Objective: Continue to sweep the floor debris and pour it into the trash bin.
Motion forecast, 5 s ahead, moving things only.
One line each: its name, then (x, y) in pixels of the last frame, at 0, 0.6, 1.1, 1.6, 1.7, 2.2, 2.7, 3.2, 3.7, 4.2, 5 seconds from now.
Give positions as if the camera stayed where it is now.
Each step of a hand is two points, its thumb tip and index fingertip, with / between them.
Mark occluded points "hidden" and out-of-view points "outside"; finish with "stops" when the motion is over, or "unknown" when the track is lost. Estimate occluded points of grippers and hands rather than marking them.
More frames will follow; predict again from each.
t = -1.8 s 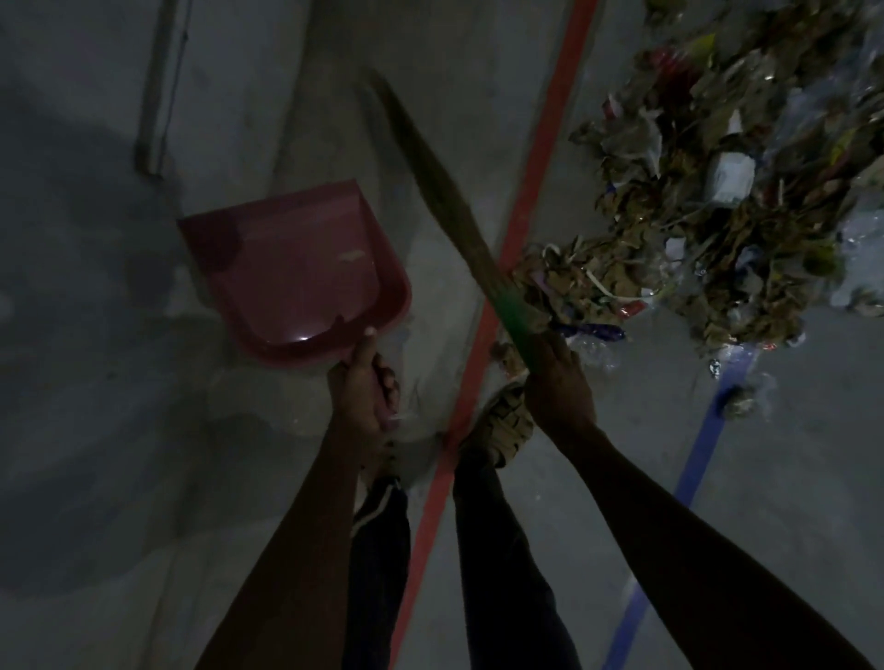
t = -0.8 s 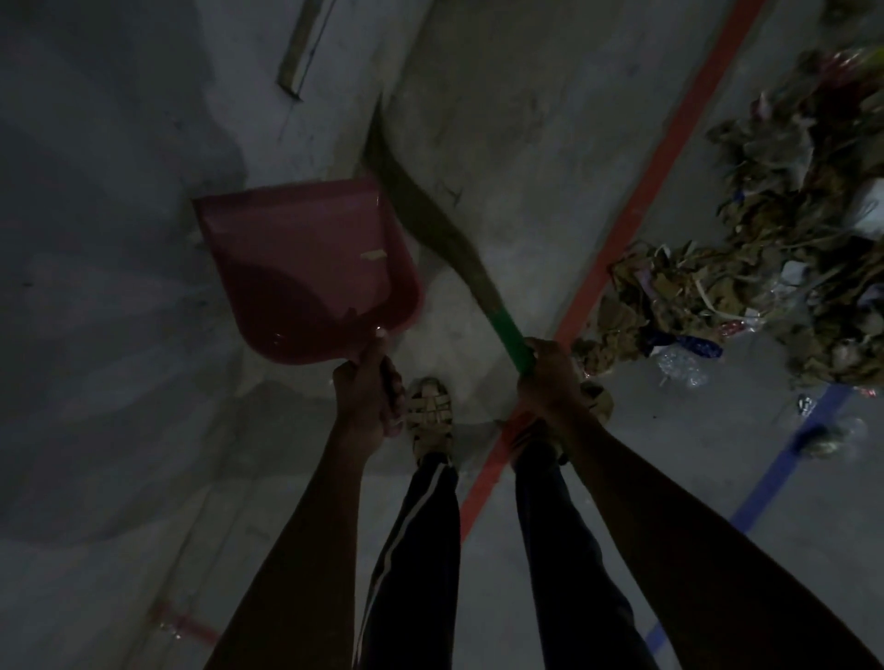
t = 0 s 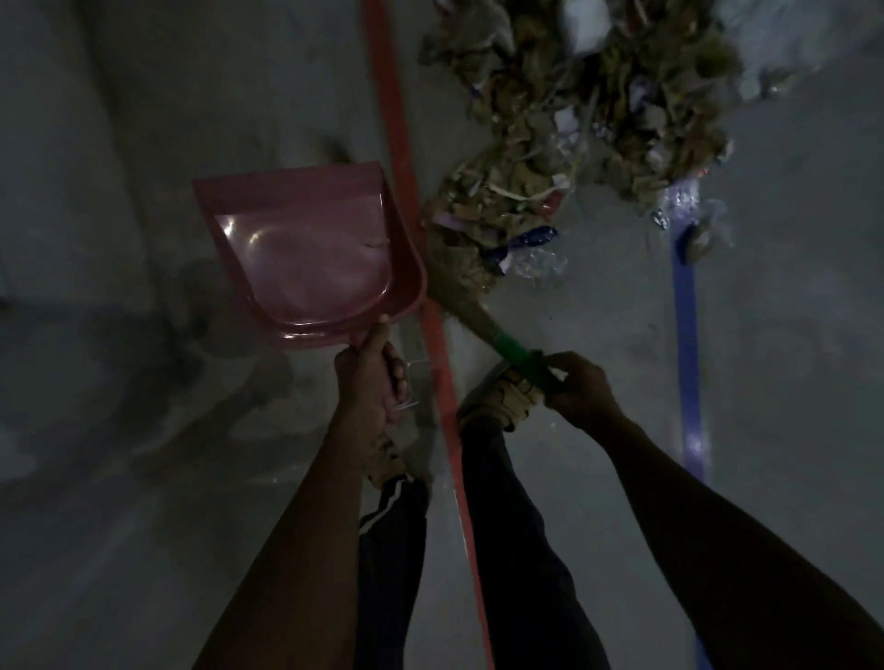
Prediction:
pink plastic dustpan: (312, 257) (446, 210) (400, 244) (407, 249) (418, 240) (501, 104) outside outside outside outside outside
grass broom with green handle: (495, 338) (615, 248) (545, 354) (613, 274) (608, 265) (722, 220) (707, 273) (615, 217) (448, 235) (411, 242) (487, 170)
pile of cardboard, paper and plastic scraps: (594, 104) (625, 75) (655, 91) (661, 87) (664, 85) outside outside outside outside outside outside
left hand: (390, 320)/(390, 355) (497, 287)/(494, 321) (462, 312)/(462, 345) (463, 325)/(461, 357) (470, 318)/(467, 349) (525, 217)/(512, 245) (580, 61)/(548, 62) outside outside outside outside
right hand: (549, 401)/(541, 364) (636, 332)/(629, 295) (597, 409)/(582, 378) (627, 363)/(628, 322) (622, 359)/(623, 318) (704, 323)/(726, 295) (627, 304)/(657, 308) (527, 245)/(564, 255) (369, 227)/(406, 251) (320, 203)/(349, 237) (388, 138)/(423, 170)

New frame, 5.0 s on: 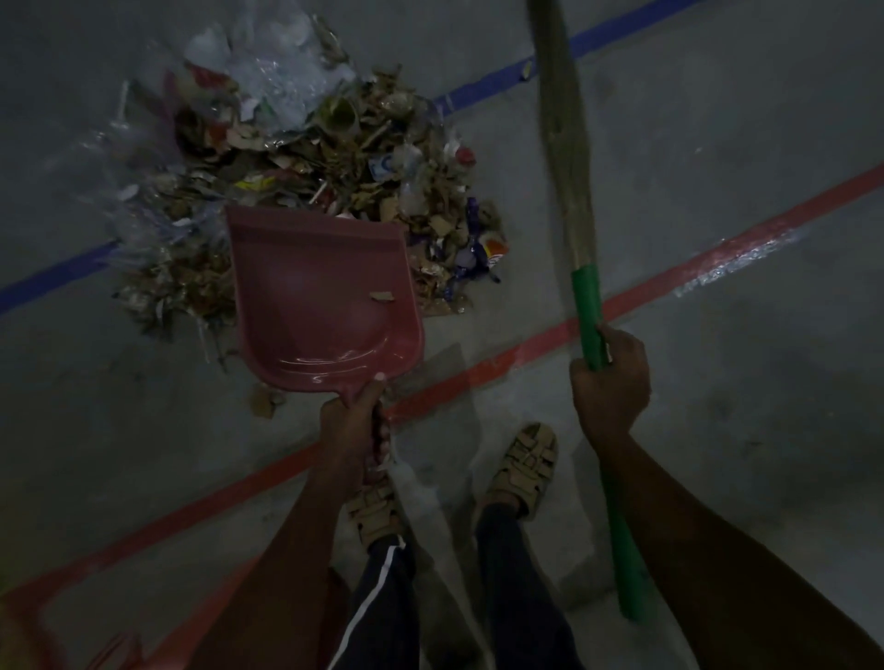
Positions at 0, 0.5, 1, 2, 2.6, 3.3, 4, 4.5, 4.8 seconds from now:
pink plastic dustpan: (326, 301) (333, 340) (339, 415) (371, 444) (375, 382) (383, 351) (380, 350) stops
grass broom with green handle: (584, 272) (500, 275) (540, 295) (473, 311) (475, 316) (478, 318) (464, 348) (485, 310) (470, 303)
pile of cardboard, paper and plastic scraps: (297, 180) (288, 184) (294, 240) (294, 240) (326, 305) (336, 287) (337, 281) (325, 280) (317, 278)
left hand: (383, 372)/(381, 413) (383, 407)/(380, 448) (376, 476)/(373, 509) (393, 493)/(386, 518) (386, 429)/(374, 447) (389, 391)/(379, 399) (384, 389)/(374, 397) (381, 387)/(372, 396) (369, 382)/(358, 391)
right hand: (581, 368)/(600, 330) (537, 337)/(537, 297) (556, 365)/(566, 333) (493, 366)/(498, 339) (494, 364)/(501, 343) (504, 368)/(504, 345) (494, 399)/(496, 382) (507, 368)/(512, 349) (498, 354)/(501, 339)

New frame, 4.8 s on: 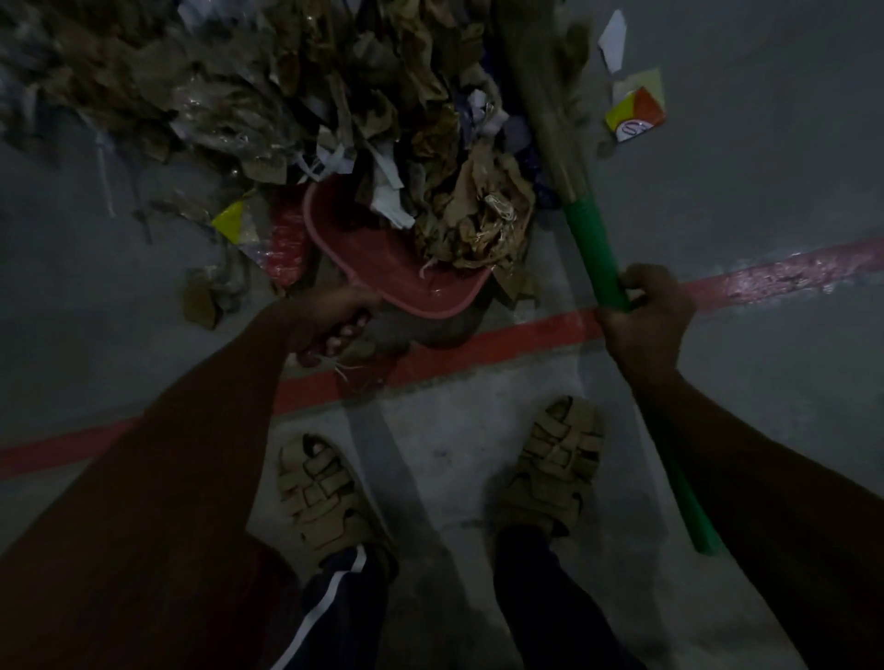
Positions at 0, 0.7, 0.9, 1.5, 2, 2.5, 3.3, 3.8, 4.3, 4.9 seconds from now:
pink plastic dustpan: (398, 251) (418, 230) (420, 237) (261, 177) hidden hidden hidden hidden hidden hidden
grass broom with green handle: (581, 207) (494, 316) (499, 320) (498, 338) hidden hidden hidden hidden hidden hidden
pile of cardboard, paper and plastic scraps: (318, 104) (276, 92) (272, 96) outside stops
left hand: (377, 308)/(356, 321) (375, 311)/(352, 320) (389, 312)/(366, 328) (291, 396)/(239, 470) unknown
right hand: (608, 309)/(619, 283) (537, 407)/(545, 380) (541, 412)/(553, 391) (634, 518)/(644, 467) unknown

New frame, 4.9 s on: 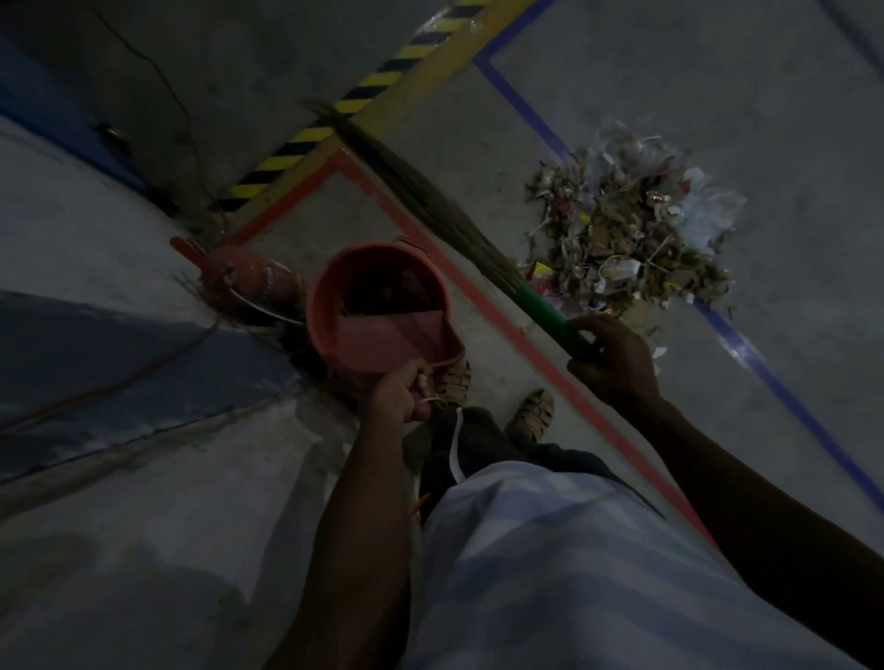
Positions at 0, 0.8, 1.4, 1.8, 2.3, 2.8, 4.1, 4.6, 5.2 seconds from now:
pink plastic dustpan: (394, 345) (561, 244) (552, 297) (553, 281) (558, 287) (555, 298) (613, 326) (593, 388) (588, 414)
grass broom with green handle: (521, 292) (698, 289) (615, 337) (635, 296) (677, 255) (615, 333) (706, 322) (670, 361) (632, 384)
pile of cardboard, paper and plastic scraps: (628, 228) (628, 228) (628, 228) (634, 227) (651, 220) (663, 234) (705, 241) (701, 269) (698, 275)
left hand: (430, 376)/(419, 375) (578, 299)/(583, 307) (577, 337)/(583, 340) (572, 319)/(576, 325) (572, 325)/(578, 331) (569, 335)/(575, 340) (621, 365)/(627, 374) (614, 425)/(620, 433) (616, 440)/(625, 447)
right hand: (571, 364)/(569, 327) (714, 358)/(721, 332) (636, 363)/(629, 351) (649, 329)/(650, 316) (676, 289)/(680, 277) (631, 370)/(631, 356) (703, 364)/(711, 351) (681, 403)/(684, 388) (654, 410)/(649, 398)

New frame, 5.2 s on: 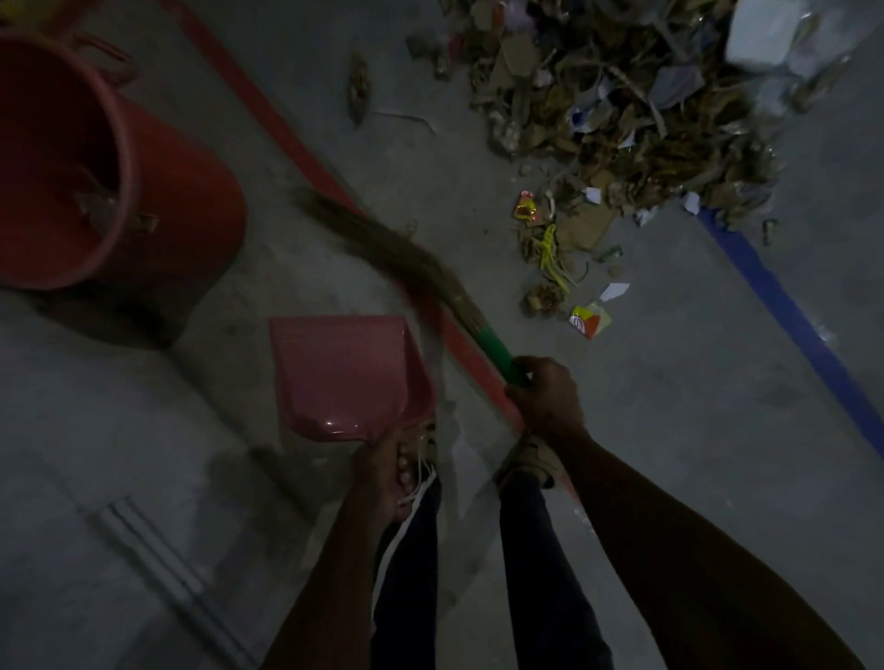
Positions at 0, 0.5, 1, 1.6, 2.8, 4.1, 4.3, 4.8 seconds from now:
pink plastic dustpan: (351, 377) (348, 375) (304, 361) (299, 342) (455, 353) (530, 347) (529, 347) (487, 353)
grass broom with green handle: (482, 333) (579, 248) (441, 233) (476, 302) (679, 339) (717, 373) (748, 383) (732, 412)
pile of cardboard, paper and plastic scraps: (628, 104) (655, 103) (591, 125) (591, 125) (669, 163) (714, 142) (694, 145) (694, 145)
left hand: (405, 429)/(404, 445) (415, 418)/(418, 441) (376, 410)/(373, 426) (376, 406)/(371, 419) (515, 432)/(515, 450) (560, 440)/(561, 457) (560, 442)/(559, 459) (519, 445)/(514, 462)
right hand: (509, 384)/(514, 362) (594, 330)/(612, 302) (467, 286)/(467, 262) (515, 369)/(516, 336) (685, 416)/(692, 387) (714, 458)/(729, 432) (714, 462)/(745, 443) (695, 453)/(720, 452)

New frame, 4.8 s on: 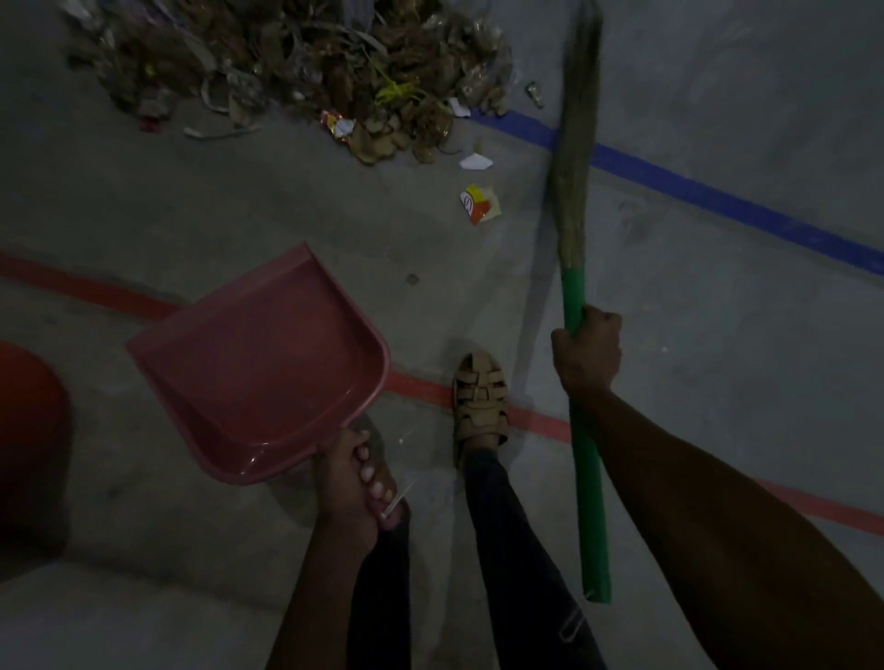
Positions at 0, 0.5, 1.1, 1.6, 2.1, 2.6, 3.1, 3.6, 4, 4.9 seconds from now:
pink plastic dustpan: (265, 367) (236, 362) (203, 384) (86, 390) (122, 341) (274, 236) (318, 253) (324, 242) (329, 193) (334, 167)
grass broom with green handle: (572, 272) (511, 253) (455, 334) (391, 248) (400, 154) (462, 39) (448, 81) (448, 102) (444, 146) (451, 98)
pile of cardboard, paper and plastic scraps: (297, 66) (262, 42) (274, 31) (274, 31) (274, 31) (274, 31) (274, 31) (274, 31) (292, 58) (308, 65)
left hand: (370, 435)/(361, 458) (347, 428)/(336, 452) (316, 457)/(298, 482) (218, 462)/(198, 485) (200, 435)/(175, 467) (302, 325)/(283, 342) (318, 317)/(312, 329) (319, 296)/(303, 310) (322, 256)/(307, 255) (321, 221)/(306, 220)
right hand: (564, 330)/(587, 315) (497, 340)/(526, 314) (440, 389)/(457, 392) (380, 342)/(413, 314) (407, 254)/(440, 217) (466, 134)/(496, 91) (451, 153)/(473, 127) (449, 170)/(469, 145) (451, 211)/(464, 184) (457, 157)/(472, 140)

